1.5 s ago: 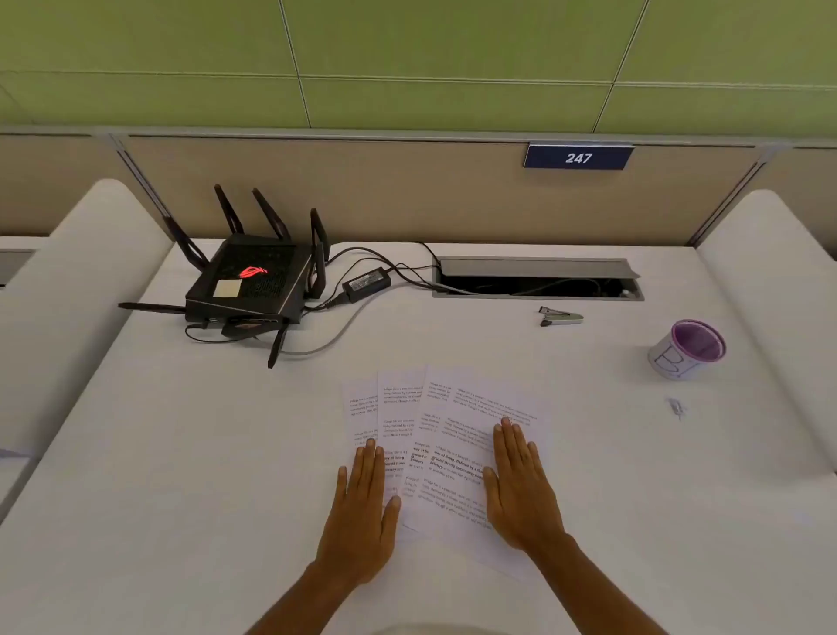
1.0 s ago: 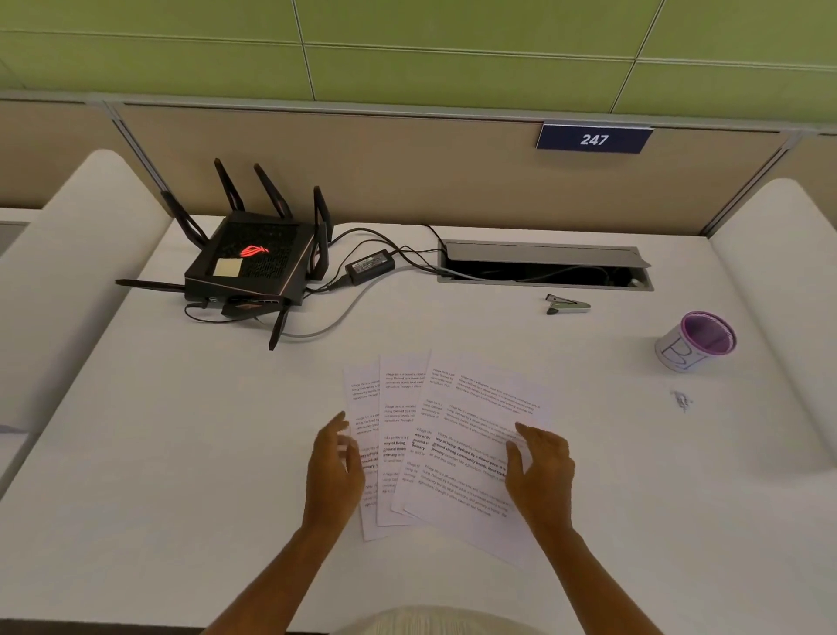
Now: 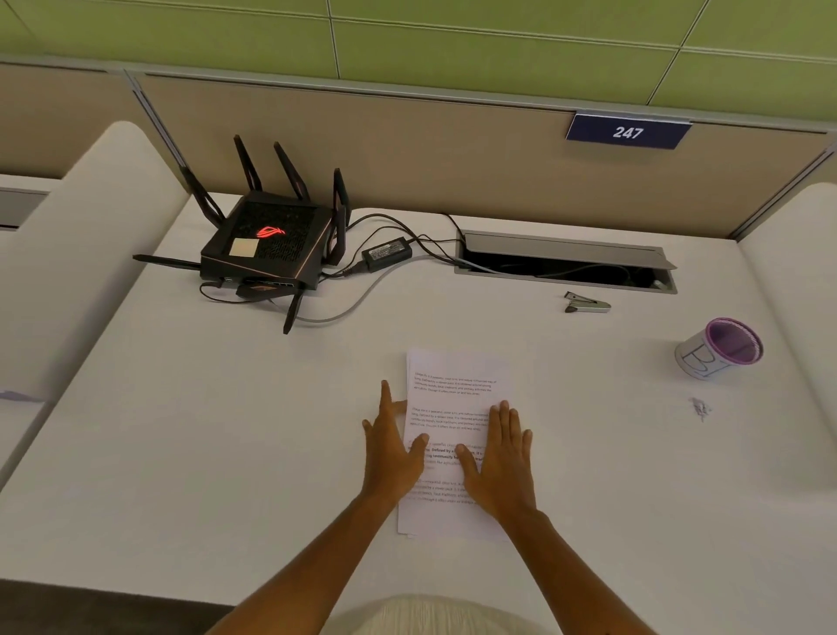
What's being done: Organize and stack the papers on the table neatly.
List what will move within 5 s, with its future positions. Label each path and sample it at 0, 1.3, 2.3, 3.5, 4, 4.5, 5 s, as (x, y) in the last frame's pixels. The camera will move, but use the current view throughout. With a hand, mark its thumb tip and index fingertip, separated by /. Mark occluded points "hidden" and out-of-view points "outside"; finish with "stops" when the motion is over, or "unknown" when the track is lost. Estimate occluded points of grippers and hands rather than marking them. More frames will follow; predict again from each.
stack of printed papers: (452, 443) (458, 386) (431, 383) (443, 394) (450, 410) (418, 414) (433, 421)
left hand: (428, 433)/(384, 384) (404, 386)/(392, 364) (393, 390)/(391, 385) (380, 408)/(365, 400) (389, 423)/(378, 416) (359, 420)/(352, 414) (326, 421)/(368, 416)
right hand: (462, 445)/(500, 406) (492, 405)/(503, 382) (487, 407)/(490, 397) (518, 409)/(518, 396) (514, 422)/(513, 414) (530, 398)/(507, 395) (475, 417)/(476, 400)

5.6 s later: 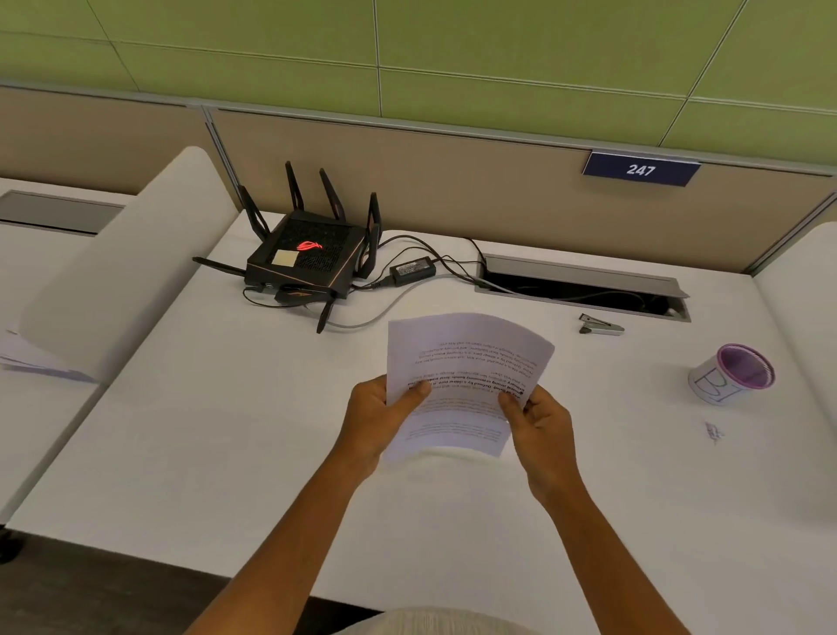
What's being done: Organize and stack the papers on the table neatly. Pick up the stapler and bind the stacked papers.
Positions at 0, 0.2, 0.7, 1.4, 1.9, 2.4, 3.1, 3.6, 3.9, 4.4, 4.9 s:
stack of printed papers: (462, 386) (460, 402) (461, 401) (436, 397) (456, 410) (468, 412) (476, 431) (483, 461) (484, 460) (472, 453) (463, 448)
left hand: (426, 385)/(423, 374) (427, 408)/(421, 396) (431, 408)/(425, 401) (398, 404)/(385, 387) (396, 401)/(387, 392) (406, 417)/(402, 411) (386, 429)/(381, 411) (453, 392)/(456, 388) (454, 380)/(462, 384) (451, 375)/(460, 375) (447, 380)/(453, 380)
right hand: (504, 395)/(501, 376) (496, 411)/(493, 398) (494, 413)/(493, 397) (507, 424)/(509, 409) (537, 403)/(531, 389) (535, 420)/(535, 408) (539, 387)/(535, 386) (503, 387)/(502, 387) (500, 388)/(497, 387) (563, 355)/(564, 339) (588, 332)/(593, 312)

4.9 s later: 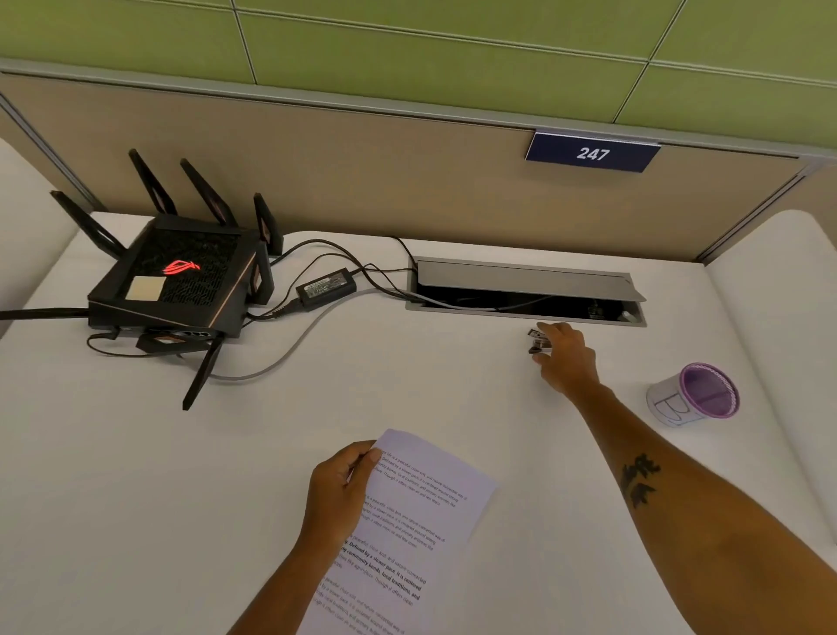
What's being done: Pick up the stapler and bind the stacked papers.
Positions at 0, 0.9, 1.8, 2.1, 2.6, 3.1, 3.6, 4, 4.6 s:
stack of printed papers: (392, 543) (364, 588) (335, 628) (334, 629) (336, 633) outside (349, 632) (351, 627) outside
small metal stapler: (547, 343) (438, 436) (391, 499) (389, 503) (380, 504) (377, 508) (395, 496) (424, 480) (377, 570)
left hand: (369, 451)/(378, 444) (357, 474)/(369, 477) (356, 502)/(366, 498) (357, 505)/(369, 499) (372, 517)/(371, 486) (379, 515)/(372, 518) (375, 514)/(370, 474) (342, 496)/(349, 488) (330, 514)/(363, 500)
right hand: (538, 356)/(543, 329) (428, 450)/(418, 424) (377, 517)/(370, 487) (379, 518)/(372, 493) (382, 509)/(378, 497) (389, 503)/(377, 502) (391, 509)/(377, 478) (417, 495)/(411, 475) (344, 570)/(362, 523)

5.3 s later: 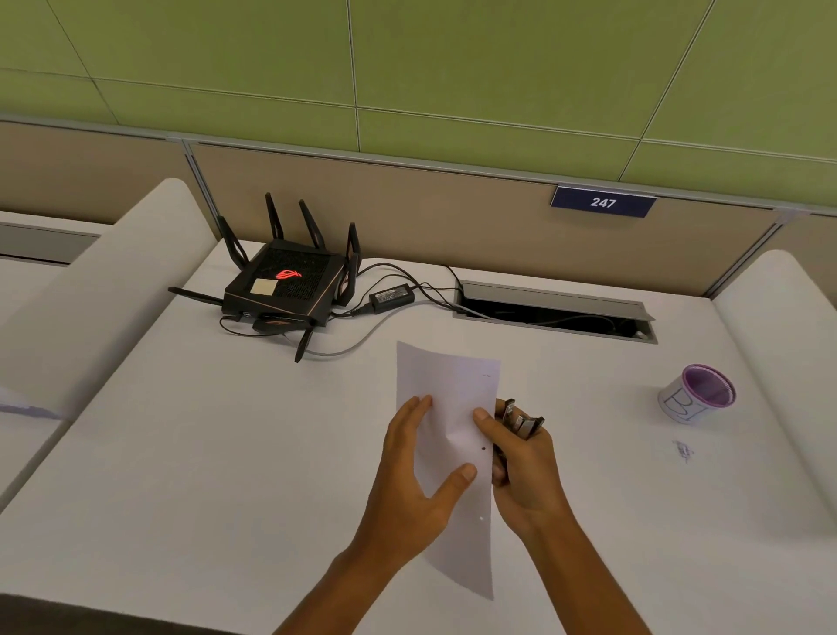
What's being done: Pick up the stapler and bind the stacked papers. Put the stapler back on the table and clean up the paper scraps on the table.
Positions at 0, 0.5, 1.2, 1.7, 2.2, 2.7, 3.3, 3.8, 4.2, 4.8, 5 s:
stack of printed papers: (451, 458) (450, 476) (433, 455) (426, 418) (423, 375) stops
small metal stapler: (519, 422) (494, 439) (538, 473) (509, 441) (486, 390) (478, 391) (499, 389) (557, 373) (575, 349) (582, 350) (589, 354)
left hand: (471, 463)/(426, 398) (457, 454)/(439, 402) (399, 430)/(397, 406) (390, 427)/(382, 399) (389, 378)/(385, 356) (390, 382)/(382, 353) (386, 387)/(381, 360) (405, 405)/(393, 371) (447, 416)/(416, 384) (520, 427)/(483, 390) (541, 438)/(504, 399)
right hand: (478, 413)/(472, 412) (459, 419)/(446, 409) (501, 465)/(506, 456) (475, 436)/(480, 432) (460, 389)/(467, 391) (455, 392)/(470, 387) (487, 383)/(489, 379) (560, 379)/(559, 365) (588, 356)/(579, 340) (583, 361)/(590, 336) (591, 390)/(597, 366)

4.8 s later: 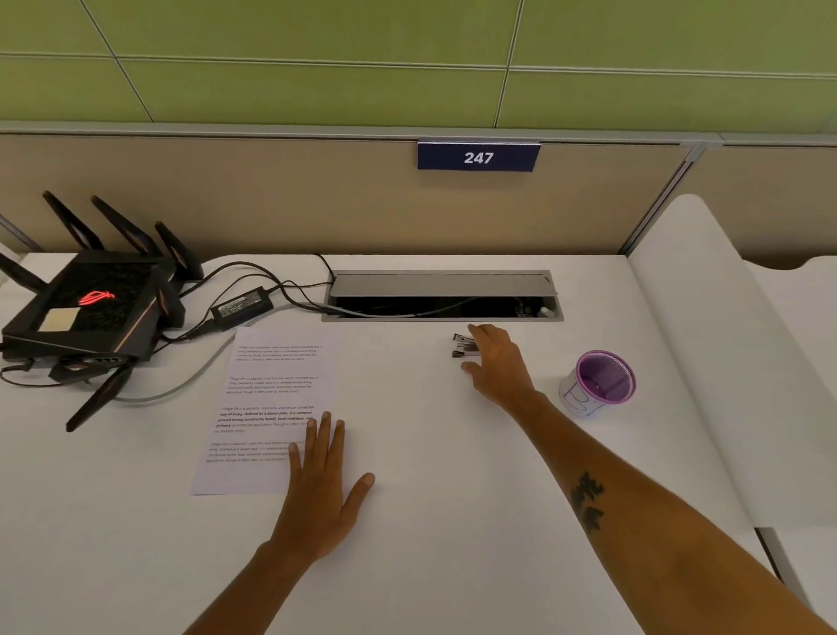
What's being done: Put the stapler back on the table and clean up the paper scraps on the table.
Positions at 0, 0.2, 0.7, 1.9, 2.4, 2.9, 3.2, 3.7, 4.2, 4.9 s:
small pile of paper scraps: (584, 453) (584, 453) (584, 453) (583, 448) (598, 451) (612, 454) (645, 402) (597, 383) hidden hidden
left hand: (369, 473)/(337, 421) (396, 482)/(364, 428) (469, 525)/(429, 451) (483, 549)/(433, 449) stops
right hand: (466, 362)/(474, 328) (471, 401)/(480, 367) (579, 482)/(604, 448) (588, 465)/(578, 437) (596, 479)/(585, 463) (615, 456)/(614, 447) (647, 406)/(644, 398) (622, 367)/(620, 361) (626, 381)/(620, 368) (563, 491)/(610, 470)

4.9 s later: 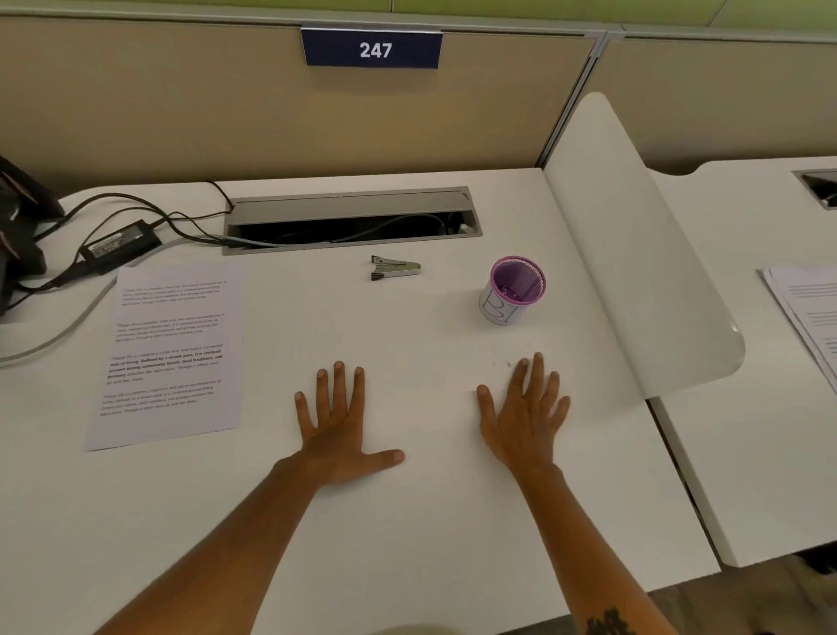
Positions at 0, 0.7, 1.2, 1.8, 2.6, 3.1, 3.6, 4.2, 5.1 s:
right hand: (484, 392)/(527, 369) (493, 382)/(495, 347) (466, 379)/(500, 349) (493, 360)/(481, 354) (500, 368)/(484, 356) (543, 319)/(552, 306) (532, 275)/(533, 270) (536, 276)/(535, 266) (510, 364)/(502, 359)

